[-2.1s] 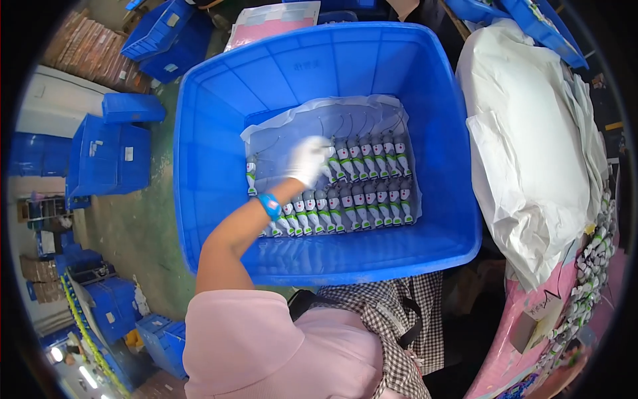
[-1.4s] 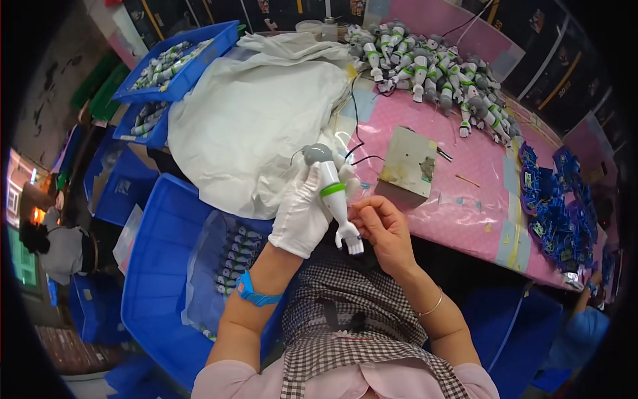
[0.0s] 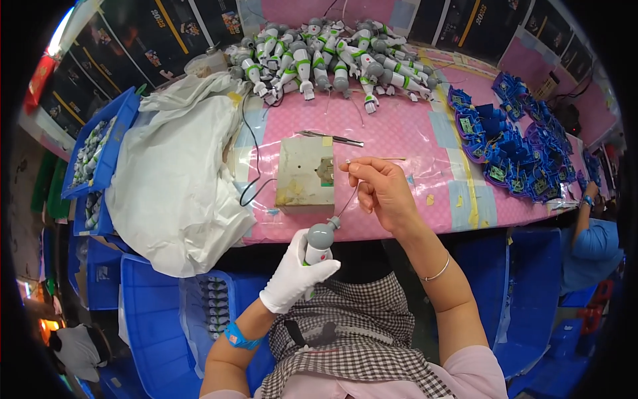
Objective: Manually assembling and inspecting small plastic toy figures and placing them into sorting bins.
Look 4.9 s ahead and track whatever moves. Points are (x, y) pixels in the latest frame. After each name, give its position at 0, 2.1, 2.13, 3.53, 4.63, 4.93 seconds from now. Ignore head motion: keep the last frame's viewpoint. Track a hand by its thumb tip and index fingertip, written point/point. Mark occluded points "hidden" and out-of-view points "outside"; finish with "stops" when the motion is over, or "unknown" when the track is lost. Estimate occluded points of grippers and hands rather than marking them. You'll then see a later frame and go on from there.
white and green toy arm: (303, 72) (303, 72) (316, 70) (303, 217) (282, 198) (280, 199)
thin wooden swab stick: (392, 159) (392, 159) (392, 159) (392, 159) (307, 191) (302, 200)
left hand: (328, 247)/(329, 243) (211, 340)/(204, 335) (206, 336)/(199, 332) (274, 186)/(296, 185) (275, 197)/(272, 198) (272, 196)/(271, 197)
right hand: (354, 166)/(344, 167) (308, 88)/(315, 67) (308, 88)/(318, 66) (375, 174)/(371, 185) (309, 207)/(308, 198) (309, 211)/(307, 204)

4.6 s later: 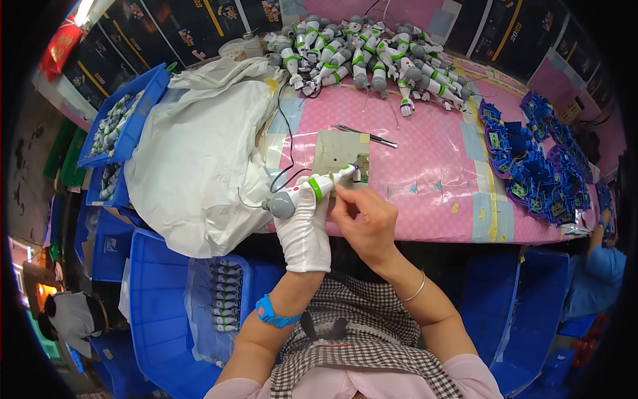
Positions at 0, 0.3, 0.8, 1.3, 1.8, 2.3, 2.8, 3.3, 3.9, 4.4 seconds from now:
white and green toy arm: (313, 188) (311, 189) (313, 190) (312, 195) (345, 223) (354, 249) (333, 214) (339, 210) (220, 236) (221, 353)
thin wooden swab stick: (337, 184) (331, 192) (337, 191) (348, 189) (403, 154) hidden hidden hidden (408, 166) (408, 166)
left hand: (306, 186)/(302, 187) (304, 185)/(302, 186) (306, 189)/(302, 187) (301, 195)/(291, 179) (314, 177)/(363, 187) (367, 234)/(369, 229) (345, 208)/(345, 198) (349, 197)/(355, 196) (218, 221)/(217, 217) (217, 342)/(218, 345)
right hand: (339, 200)/(339, 191) (338, 204)/(338, 196) (339, 206)/(339, 198) (364, 195)/(363, 187) (399, 163)/(396, 155) (395, 162)/(385, 162) (374, 172)/(377, 174) (373, 176)/(379, 180) (393, 79)/(388, 69) (425, 52)/(416, 42)

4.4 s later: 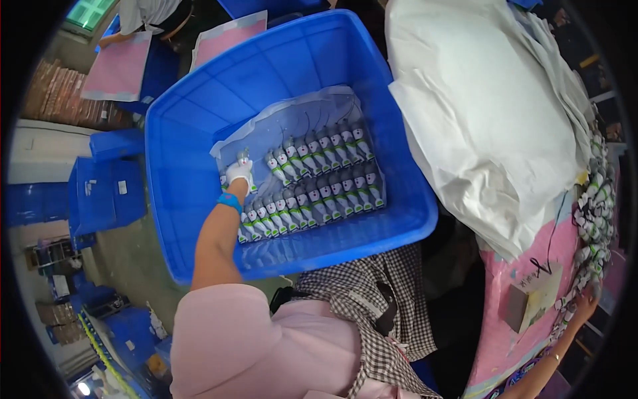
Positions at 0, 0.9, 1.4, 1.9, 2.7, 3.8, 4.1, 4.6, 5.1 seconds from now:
white and green toy arm: hidden (542, 310) (522, 323) (524, 321) (519, 314) (518, 306) stops
thin wooden swab stick: (531, 344) (531, 344) (531, 344) (532, 342) (536, 336) (533, 332) (542, 328) (534, 329) (513, 344)
left hand: (254, 160)/(251, 162) (327, 88)/(324, 80) (551, 314)/(540, 307) (537, 327)/(538, 313) (513, 331)/(533, 300) (535, 289)/(526, 308) stops
right hand: (590, 296)/(597, 285) (526, 318)/(550, 311) (506, 331)/(521, 324) (529, 331)/(534, 330) (523, 330)/(531, 331) (526, 324)/(532, 325) (525, 323)/(532, 324) (525, 323)/(531, 324) (500, 340)/(511, 342)

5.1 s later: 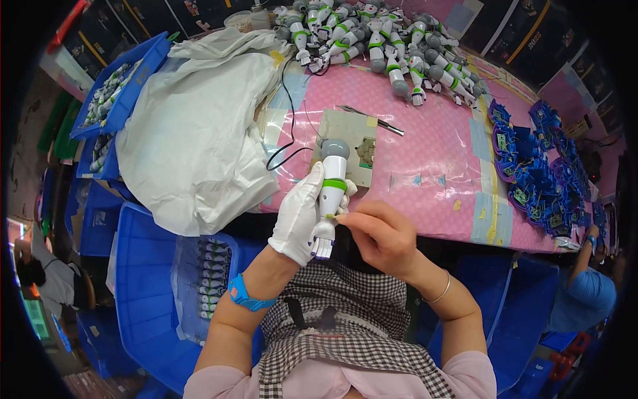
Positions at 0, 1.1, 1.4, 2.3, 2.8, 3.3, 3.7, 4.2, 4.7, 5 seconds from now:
white and green toy arm: (332, 192) (340, 196) (346, 200) (303, 187) (332, 206) (334, 210) stops
thin wooden swab stick: (336, 216) (359, 166) (354, 179) (415, 169) (416, 167) (417, 166) (344, 189) (341, 193) (359, 181) (417, 163)
left hand: (313, 165)/(341, 175) (334, 177)/(349, 173) (344, 182)/(350, 169) (277, 144)/(335, 138) (310, 159)/(373, 168) (309, 171)/(345, 183) (312, 174)/(346, 187) (314, 177)/(343, 191) (315, 174)/(348, 188) (315, 178)/(354, 194)
right hand: (355, 220)/(350, 211) (372, 177)/(369, 170) (373, 180)/(366, 173) (424, 172)/(424, 167) (412, 147)/(400, 147) (424, 168)/(425, 165) (357, 196)/(354, 187) (356, 196)/(350, 188) (373, 180)/(371, 172) (425, 158)/(426, 152)

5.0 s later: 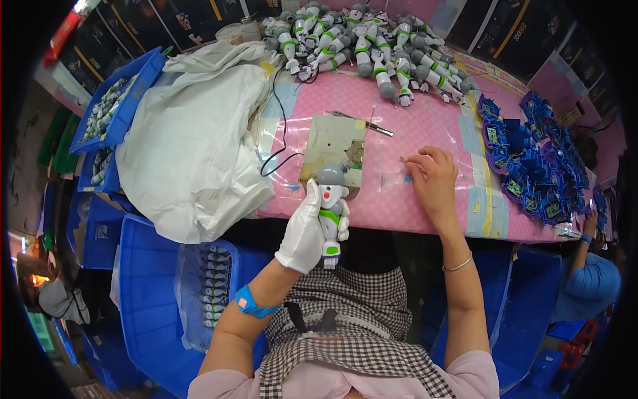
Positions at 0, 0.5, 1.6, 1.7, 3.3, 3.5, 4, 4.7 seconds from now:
white and green toy arm: (330, 213) (341, 229) (330, 195) (331, 197) hidden hidden hidden hidden
white and green toy arm: (403, 79) (403, 79) (403, 79) (403, 79) (403, 79) (392, 68) (312, 139) (302, 191)
white and green toy arm: (381, 76) (381, 76) (381, 76) (381, 76) (387, 72) (390, 121) stops
left hand: (308, 181)/(346, 195) (352, 229)/(350, 217) (340, 176)/(349, 180) (338, 176)/(348, 179) (172, 301)/(166, 301) (151, 234)/(141, 226) (304, 106)/(308, 105) (278, 152)/(322, 153)
right hand: (415, 156)/(415, 150) (401, 151)/(387, 147) (369, 161)/(373, 164) (370, 160)/(373, 164) (388, 84)/(398, 71) (419, 68)/(412, 72) (379, 145)/(360, 136) (351, 183)/(338, 167)

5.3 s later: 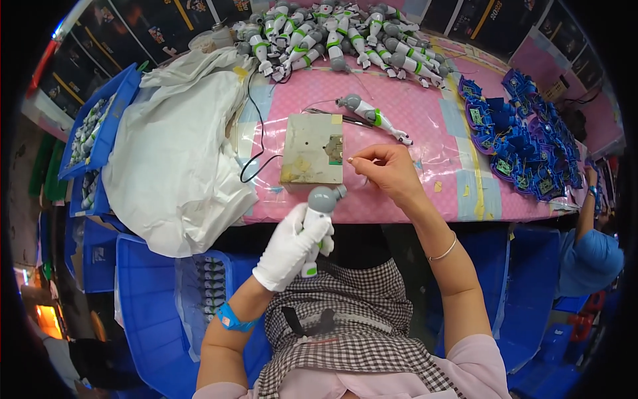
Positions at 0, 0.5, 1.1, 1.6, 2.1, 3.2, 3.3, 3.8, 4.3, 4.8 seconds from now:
white and green toy arm: (315, 229) (308, 214) (311, 202) (312, 198) (205, 247) (187, 360) (187, 360) hidden hidden hidden
white and green toy arm: (374, 117) (374, 117) (374, 117) (374, 117) (374, 117) (287, 134) (277, 136) (254, 178) (305, 198) (318, 226)
left hand: (328, 222)/(328, 224) (320, 207)/(320, 197) (322, 188)/(322, 187) (325, 181)/(326, 183) (220, 232)/(214, 222) (174, 282)/(169, 280) (184, 247)/(186, 240) (215, 172)/(234, 149) (278, 163)/(315, 163) (300, 190)/(341, 197)
right hand: (356, 161)/(353, 162) (366, 156)/(354, 160) (351, 162)/(351, 153) (353, 163)/(349, 153) (377, 120)/(380, 103) (360, 131)/(362, 111) (292, 163)/(288, 153) (312, 193)/(290, 173) (350, 148)/(336, 145) (370, 140)/(361, 135)

